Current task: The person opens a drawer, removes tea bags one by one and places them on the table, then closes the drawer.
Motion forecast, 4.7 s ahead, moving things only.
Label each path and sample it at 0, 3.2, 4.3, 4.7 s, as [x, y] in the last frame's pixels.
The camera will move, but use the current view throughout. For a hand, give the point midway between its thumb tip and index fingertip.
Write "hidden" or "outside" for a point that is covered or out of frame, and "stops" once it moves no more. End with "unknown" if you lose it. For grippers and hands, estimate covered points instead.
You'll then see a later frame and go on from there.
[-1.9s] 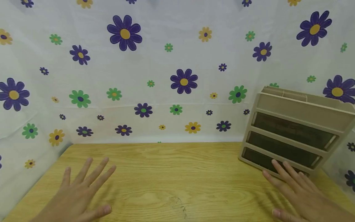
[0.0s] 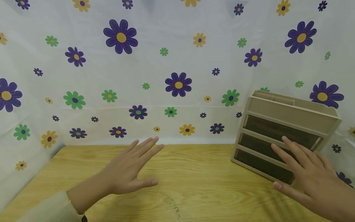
beige plastic drawer organizer: [282, 136] [278, 140] [253, 140] [222, 140]
translucent drawer with yellow handle: [281, 133] [276, 131] [249, 133] [219, 134]
left hand: [157, 159] [246, 112] [224, 105] [194, 106]
right hand: [260, 161] [269, 114] [242, 113] [212, 112]

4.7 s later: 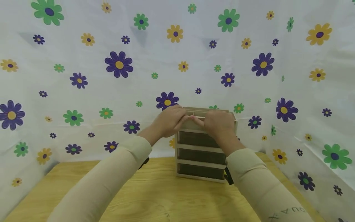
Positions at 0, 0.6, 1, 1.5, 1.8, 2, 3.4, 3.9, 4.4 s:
beige plastic drawer organizer: [204, 145] [180, 148] [175, 149] [175, 148] [175, 149] [174, 149] [167, 151] stops
translucent drawer with yellow handle: [201, 139] [177, 143] [174, 144] [175, 143] [177, 144] [176, 145] [162, 151] [163, 151] [159, 151]
left hand: [181, 118] [156, 123] [150, 116] [158, 110] [159, 113] [159, 116] [158, 113] [157, 116] unknown
right hand: [196, 122] [173, 124] [168, 123] [169, 124] [169, 122] [173, 122] [178, 101] [157, 126] [157, 131]

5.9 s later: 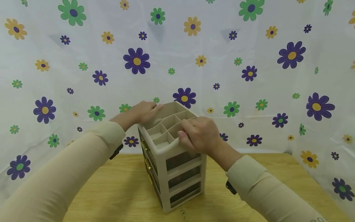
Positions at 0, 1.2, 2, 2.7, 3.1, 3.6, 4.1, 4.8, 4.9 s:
beige plastic drawer organizer: [173, 154] [190, 145] [194, 134] stops
translucent drawer with yellow handle: [175, 157] [190, 148] [194, 135] stops
left hand: [155, 110] [157, 116] [164, 106] stops
right hand: [178, 130] [207, 105] [212, 107] [213, 105] [212, 107] [194, 134] unknown

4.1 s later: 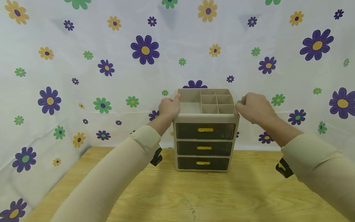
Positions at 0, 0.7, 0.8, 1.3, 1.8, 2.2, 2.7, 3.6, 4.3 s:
left hand: [173, 100] [173, 100] [173, 99] [173, 101] [173, 101] [173, 102] [173, 101] [172, 102] [200, 129]

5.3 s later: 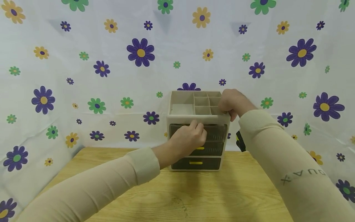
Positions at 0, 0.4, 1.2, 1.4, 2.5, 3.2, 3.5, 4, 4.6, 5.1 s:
translucent drawer with yellow handle: [199, 133] [199, 137] [202, 144] [203, 146] [200, 151] stops
left hand: [192, 130] [194, 135] [201, 145] [201, 149] [195, 152] [180, 139] [182, 142] [181, 139] [183, 140] [187, 132]

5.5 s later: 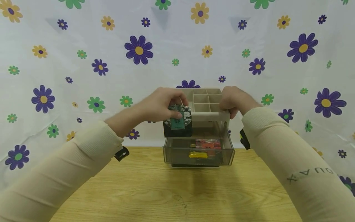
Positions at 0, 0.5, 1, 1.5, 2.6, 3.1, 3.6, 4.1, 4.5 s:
green and black patterned tea bag: [177, 121] [158, 119] [132, 125] [114, 147] [113, 164] [113, 162] [113, 152] [116, 149] hidden
left hand: [178, 112] [159, 109] [135, 116] [118, 136] [112, 166] [115, 172] [118, 159] [124, 150] [157, 126]

